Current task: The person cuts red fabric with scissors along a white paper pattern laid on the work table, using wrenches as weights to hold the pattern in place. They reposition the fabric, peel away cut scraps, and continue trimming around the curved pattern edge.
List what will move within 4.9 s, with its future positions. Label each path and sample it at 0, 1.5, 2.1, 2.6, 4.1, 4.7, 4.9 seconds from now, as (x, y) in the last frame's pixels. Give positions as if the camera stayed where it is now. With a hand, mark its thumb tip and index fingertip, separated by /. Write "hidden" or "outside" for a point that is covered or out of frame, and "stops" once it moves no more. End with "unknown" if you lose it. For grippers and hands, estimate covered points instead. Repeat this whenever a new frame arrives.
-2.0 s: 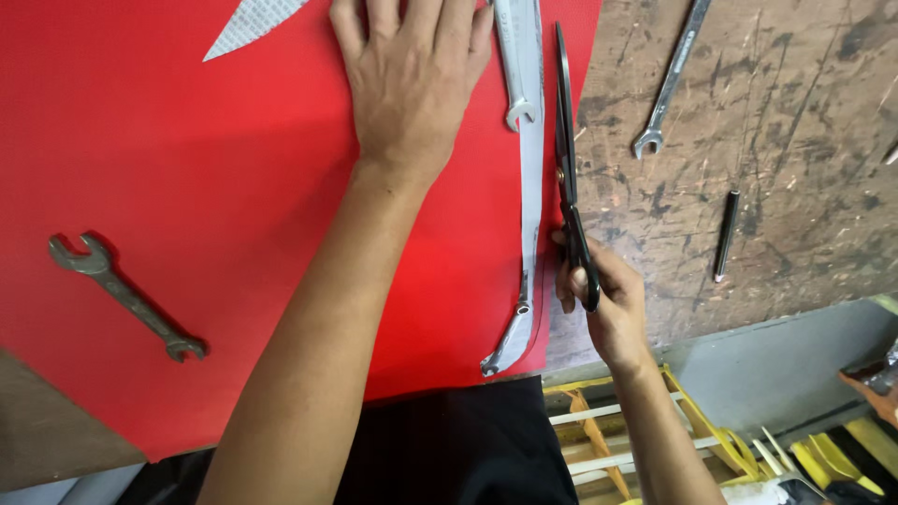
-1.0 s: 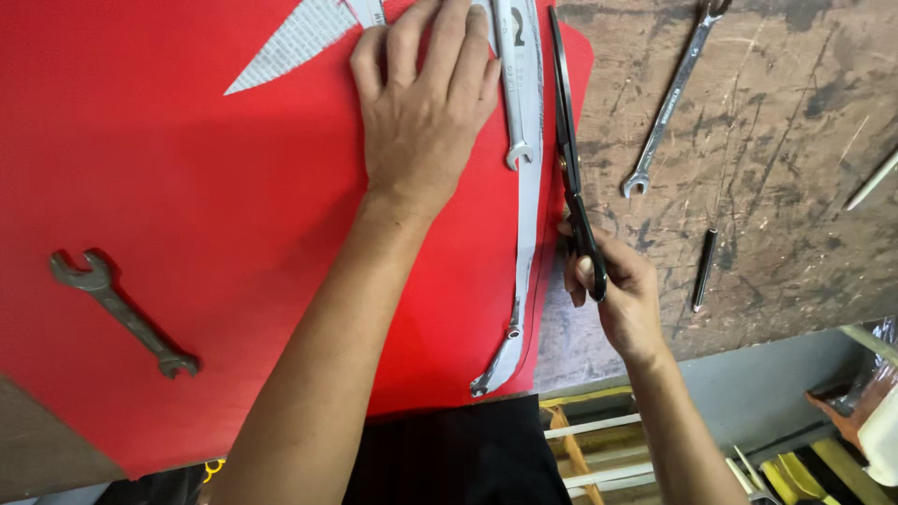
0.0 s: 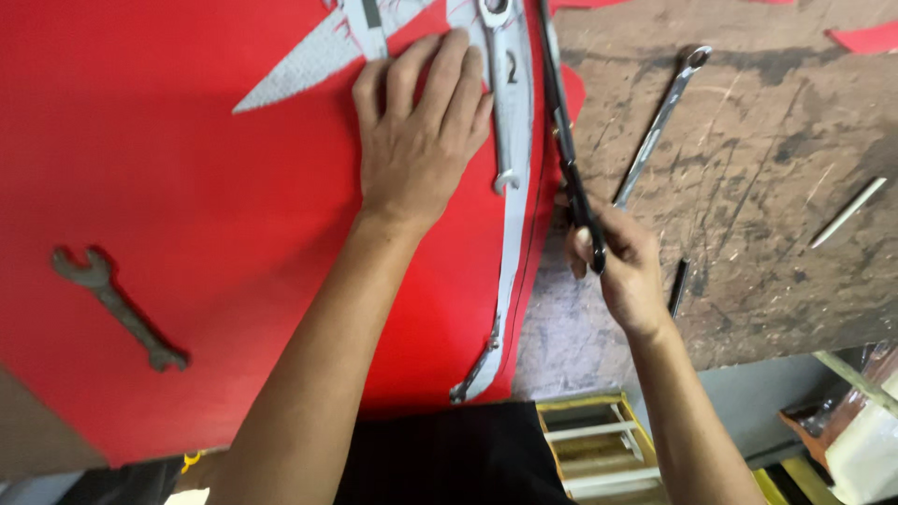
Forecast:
black tailor scissors: (564, 137) (630, 138) outside outside (591, 335) (717, 178) (712, 51)
red fabric scrap strip: (540, 210) (540, 210) (540, 210) (540, 210) (540, 210) (541, 156) (522, 232)
right hand: (574, 232)/(562, 201) (686, 205)/(651, 200) (765, 14)/(707, 40) outside (612, 388)/(579, 366) (763, 241)/(730, 232) (808, 94)/(755, 87)

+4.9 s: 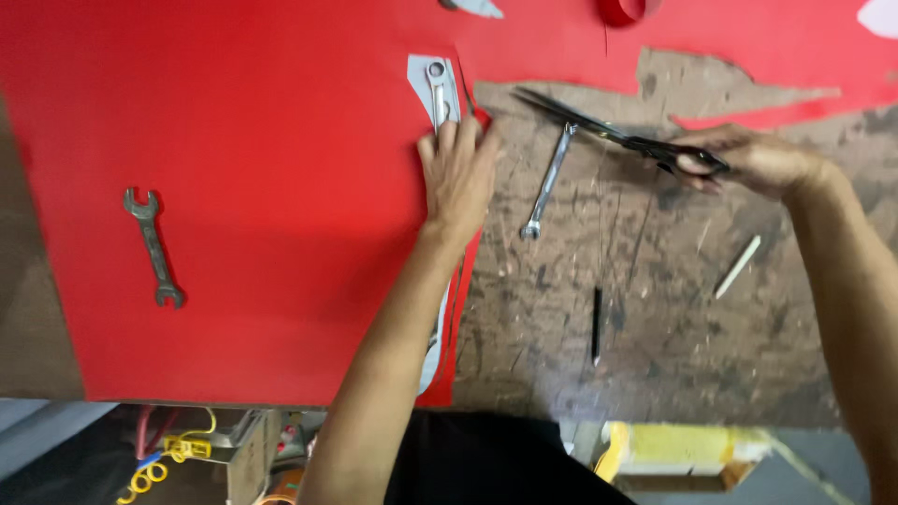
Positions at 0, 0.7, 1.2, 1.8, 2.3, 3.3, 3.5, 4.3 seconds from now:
black tailor scissors: (612, 133) (564, 97) (624, 117) (580, 277) (544, 340) (363, 446) (353, 443) (317, 412)
red fabric scrap strip: (470, 252) (468, 120) (483, 353) (295, 490) (345, 364) (431, 392) stops
left hand: (499, 151)/(495, 123) (485, 148)/(482, 145) (480, 327)/(482, 312) outside (334, 416)/(327, 397) (349, 393)/(378, 387) (361, 389)/(378, 380) (409, 358)/(424, 340)
right hand: (675, 164)/(651, 164) (646, 123)/(612, 111) (673, 168)/(654, 149) (604, 331)/(587, 326) (577, 405)/(546, 380) outside/(344, 484) (327, 499)/(328, 464) (267, 454)/(280, 425)

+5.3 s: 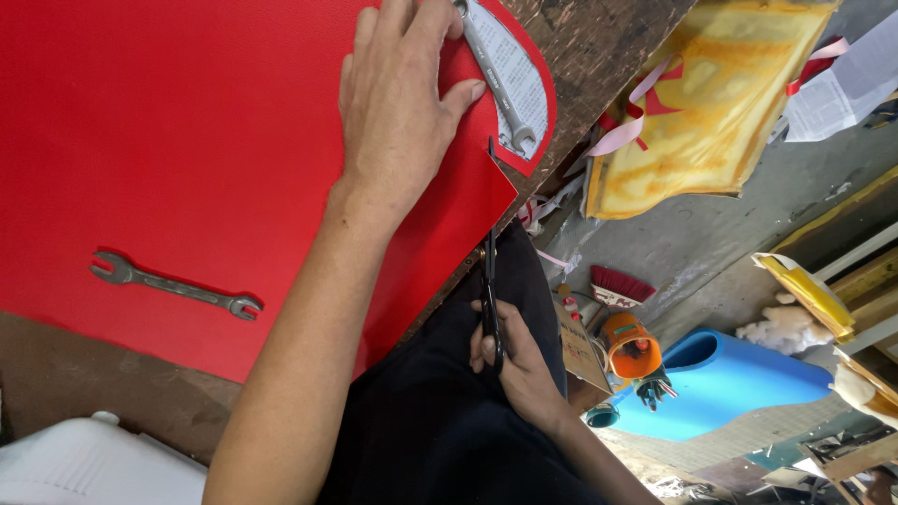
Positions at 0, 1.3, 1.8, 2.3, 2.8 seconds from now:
black tailor scissors: (490, 267) (506, 250) (514, 233) (520, 220) (533, 194)
left hand: (477, 91)/(452, 34) (463, 49)/(439, 15) (465, 33)/(427, 28) (464, 36)/(427, 27) (452, 18)/(436, 17)
right hand: (480, 335)/(473, 306) (506, 320)/(496, 289) (518, 309)/(507, 278) (534, 297)/(519, 269) (563, 282)/(546, 255)

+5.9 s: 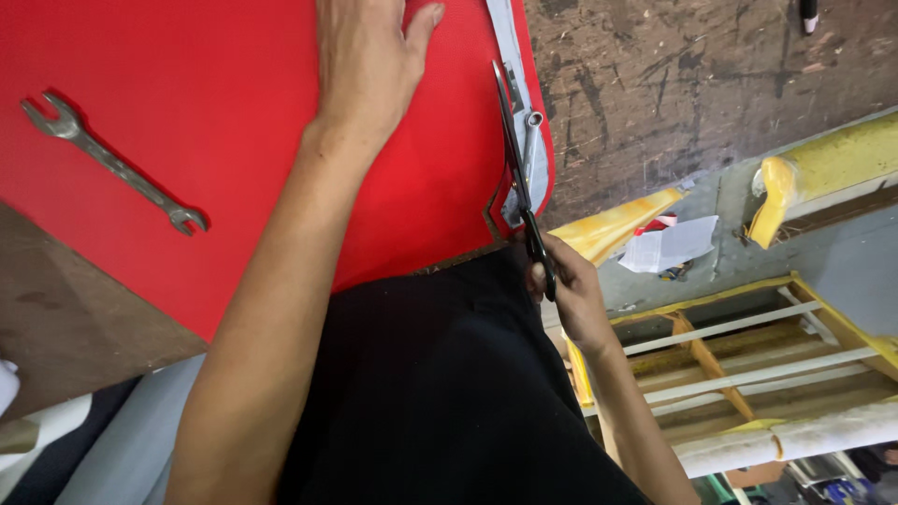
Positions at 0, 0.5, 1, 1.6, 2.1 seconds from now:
black tailor scissors: (519, 182) (523, 161) (526, 147) (521, 127) (520, 141)
right hand: (533, 270)/(525, 239) (539, 248)/(527, 221) (543, 232)/(528, 206) (541, 214)/(526, 191) (537, 223)/(525, 197)

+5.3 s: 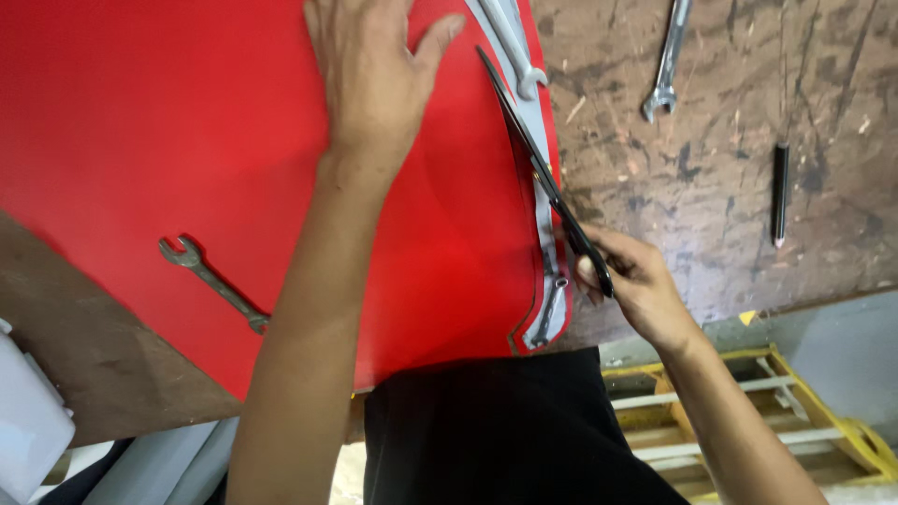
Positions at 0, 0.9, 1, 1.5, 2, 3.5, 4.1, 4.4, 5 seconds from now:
black tailor scissors: (544, 175) (552, 148) (548, 137) (557, 112) (563, 89) (519, 69) (453, 76) (454, 78) (439, 65)
right hand: (580, 266)/(565, 231) (602, 237)/(584, 204) (603, 231)/(584, 198) (621, 204)/(602, 168) (634, 177)/(614, 141) (574, 164)/(557, 134) (473, 185)/(463, 159) (471, 185)/(464, 158) (449, 175)/(446, 145)

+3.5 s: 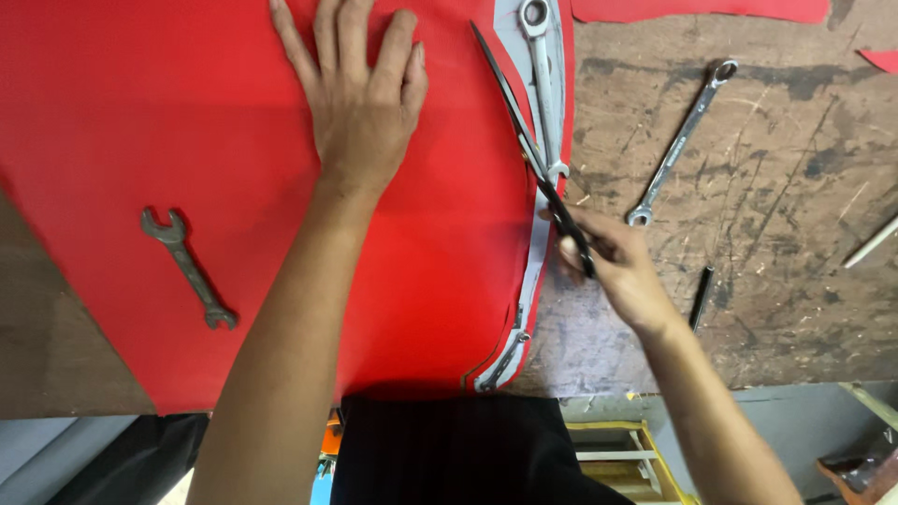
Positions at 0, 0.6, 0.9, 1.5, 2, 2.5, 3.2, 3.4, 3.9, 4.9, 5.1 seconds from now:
black tailor scissors: (535, 159) (484, 149) (483, 149) (474, 135) (471, 139) (571, 203) outside outside outside (766, 65) (709, 208)
left hand: (412, 49)/(404, 24) (412, 48)/(405, 14) (412, 47)/(404, 14) (418, 49)/(411, 25) (416, 49)/(410, 27) (456, 63)/(442, 5) (527, 110)/(510, 40) (531, 110)/(512, 42) (531, 106)/(514, 40) (527, 102)/(509, 32) (512, 90)/(504, 26)
right hand: (561, 248)/(549, 217) (478, 243)/(470, 216) (475, 242)/(469, 215) (460, 228)/(457, 199) (457, 239)/(454, 209) (602, 306)/(591, 270) (793, 3)/(744, 6) outside outside (833, 144)/(808, 124) (695, 297)/(690, 271)

